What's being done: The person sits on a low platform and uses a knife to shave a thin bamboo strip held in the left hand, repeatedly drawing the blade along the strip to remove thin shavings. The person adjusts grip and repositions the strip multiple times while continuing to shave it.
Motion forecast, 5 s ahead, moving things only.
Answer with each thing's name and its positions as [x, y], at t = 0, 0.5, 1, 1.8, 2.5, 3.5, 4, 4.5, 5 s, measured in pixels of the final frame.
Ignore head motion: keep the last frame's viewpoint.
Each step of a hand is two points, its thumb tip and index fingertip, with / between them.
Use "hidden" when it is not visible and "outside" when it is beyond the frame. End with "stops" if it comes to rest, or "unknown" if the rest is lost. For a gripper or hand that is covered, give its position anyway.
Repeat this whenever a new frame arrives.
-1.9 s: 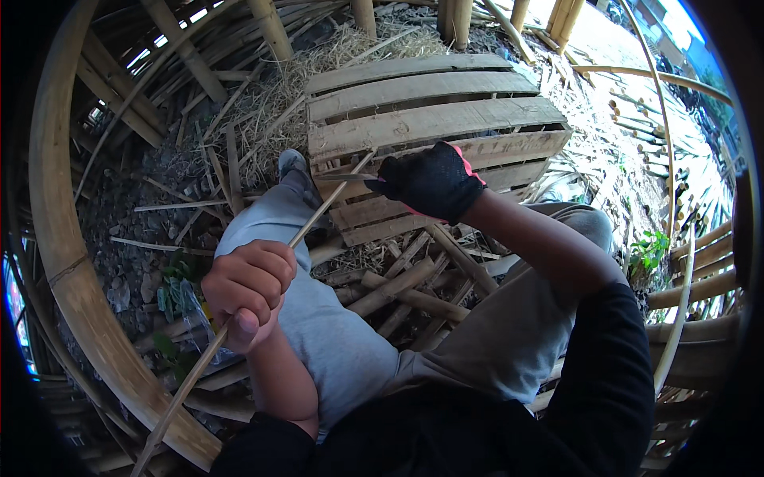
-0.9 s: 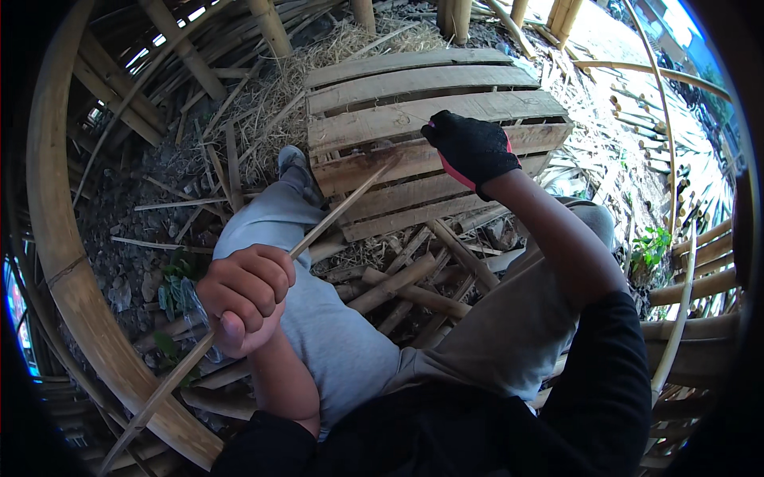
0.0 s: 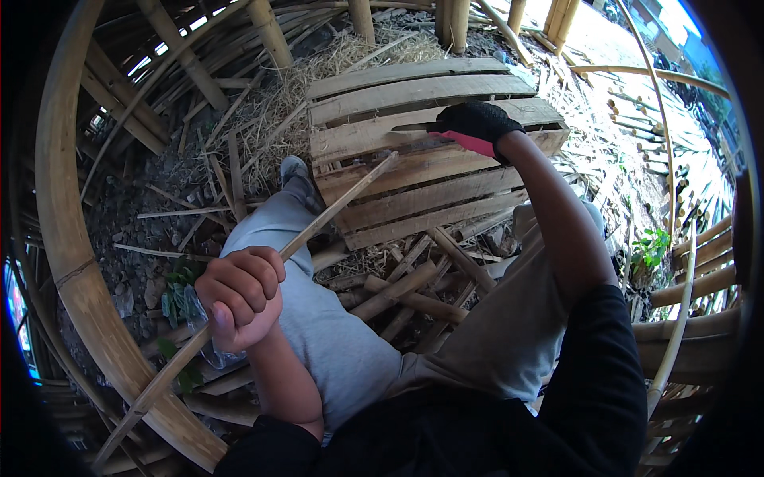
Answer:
small knife: [427, 126] [407, 104] [390, 116] [356, 121] [352, 132] [367, 120] [374, 138] [489, 114] [516, 111]
right hand: [438, 122]/[442, 120] [416, 109]/[405, 99] [401, 117]/[395, 113] [373, 127]/[353, 121] [384, 126]/[360, 125] [395, 116]/[372, 111] [411, 130]/[387, 126] [496, 119]/[489, 114] [530, 123]/[511, 109]

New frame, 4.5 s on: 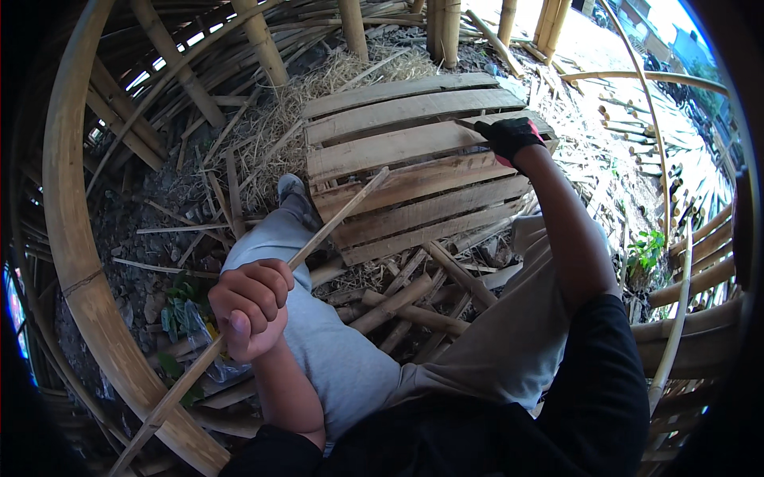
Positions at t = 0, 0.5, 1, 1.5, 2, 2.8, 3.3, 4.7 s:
long thin bamboo strip: hidden hidden [299, 263] [319, 264] [335, 266] [294, 252] [300, 269] [342, 269]
small knife: [479, 129] [505, 124] [517, 117] [433, 158] [374, 184] [393, 150] [415, 160] [392, 188]
right hand: [485, 133]/[479, 129] [519, 135]/[500, 123] [528, 127]/[515, 116] [442, 160]/[445, 153] [389, 248]/[374, 198] [408, 157]/[418, 117] [428, 163]/[426, 138] [408, 207]/[397, 199]

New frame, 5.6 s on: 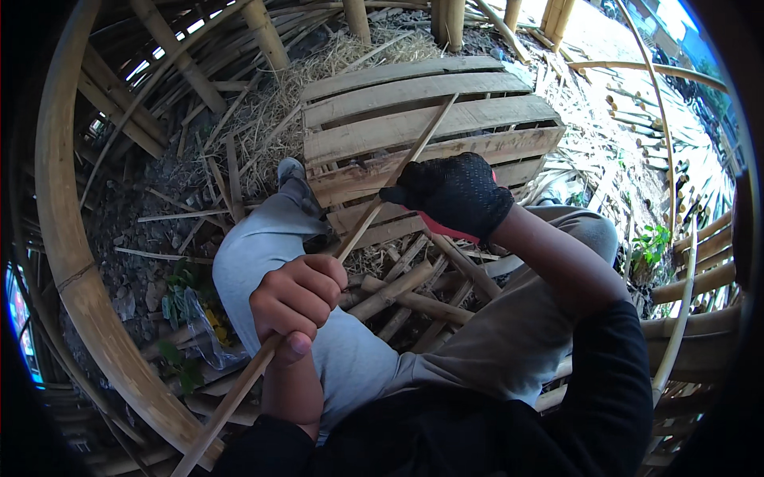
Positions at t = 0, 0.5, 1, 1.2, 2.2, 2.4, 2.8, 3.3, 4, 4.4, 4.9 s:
long thin bamboo strip: [338, 256] [298, 219] [287, 219] [316, 206] [306, 252] [304, 253] [286, 247] [291, 254] [278, 259] [299, 262] [300, 275]
small knife: [384, 196] [376, 172] [377, 163] [400, 151] [383, 146] [349, 176] [377, 136] [363, 160] [352, 173] [352, 195] [348, 206]
left hand: [309, 350]/[297, 337] [236, 263]/[240, 291] [224, 255]/[231, 287] [246, 266]/[244, 296] [255, 389]/[247, 341] [253, 383]/[246, 339] [237, 364]/[234, 336] [243, 374]/[230, 341] [243, 376]/[231, 343] [285, 391]/[245, 348] [297, 391]/[246, 351]
right hand: [395, 211]/[396, 198] [397, 187]/[398, 184] [399, 174]/[403, 172] [418, 169]/[418, 161] [391, 176]/[370, 168] [374, 183]/[358, 175] [383, 163]/[371, 153] [381, 185]/[362, 171] [389, 171]/[371, 164] [382, 196]/[359, 186] [386, 190]/[369, 183]

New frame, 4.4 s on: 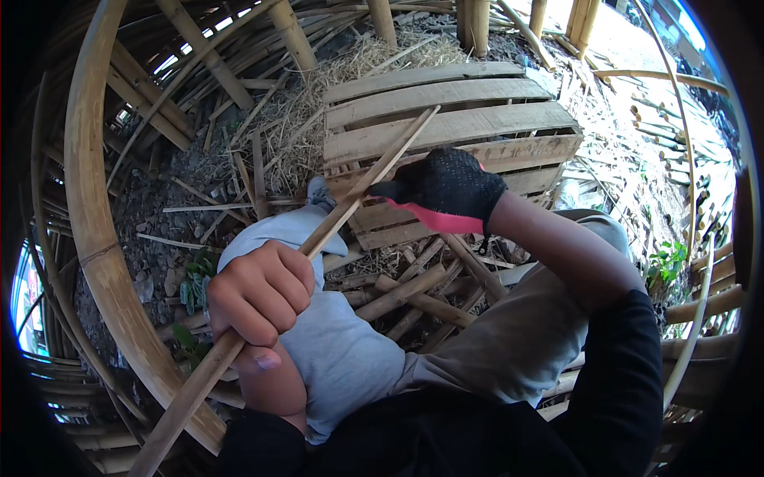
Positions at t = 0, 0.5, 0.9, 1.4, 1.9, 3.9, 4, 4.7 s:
long thin bamboo strip: [307, 252] [308, 264] [312, 255] [306, 251] [294, 249] [171, 129] [177, 121] [244, 158]
small knife: [368, 194] [364, 205] [401, 144] [412, 144] [360, 209] [476, 84] [477, 84] [483, 75]
left hand: [280, 367]/[251, 328] [292, 369]/[251, 330] [296, 366]/[252, 327] [278, 359]/[247, 324] [258, 356]/[251, 333] [57, 222]/[103, 243] [57, 227]/[104, 244] [126, 221]/[159, 241]
right hand: [397, 197]/[375, 187] [401, 191]/[386, 184] [411, 163]/[406, 156] [427, 150]/[436, 152] [381, 228]/[372, 215] [474, 86]/[473, 99] [474, 85]/[473, 98] [483, 81]/[482, 104]

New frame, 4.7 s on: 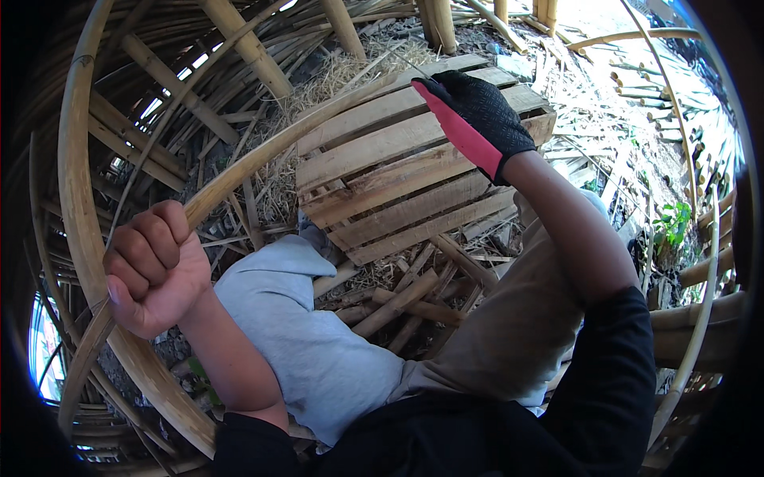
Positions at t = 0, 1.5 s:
long thin bamboo strip: [198, 207] [259, 233]
small knife: [424, 74] [331, 146]
left hand: [113, 275]/[146, 286] [143, 299]/[209, 305]
right hand: [422, 81]/[432, 103] [344, 178]/[343, 149]

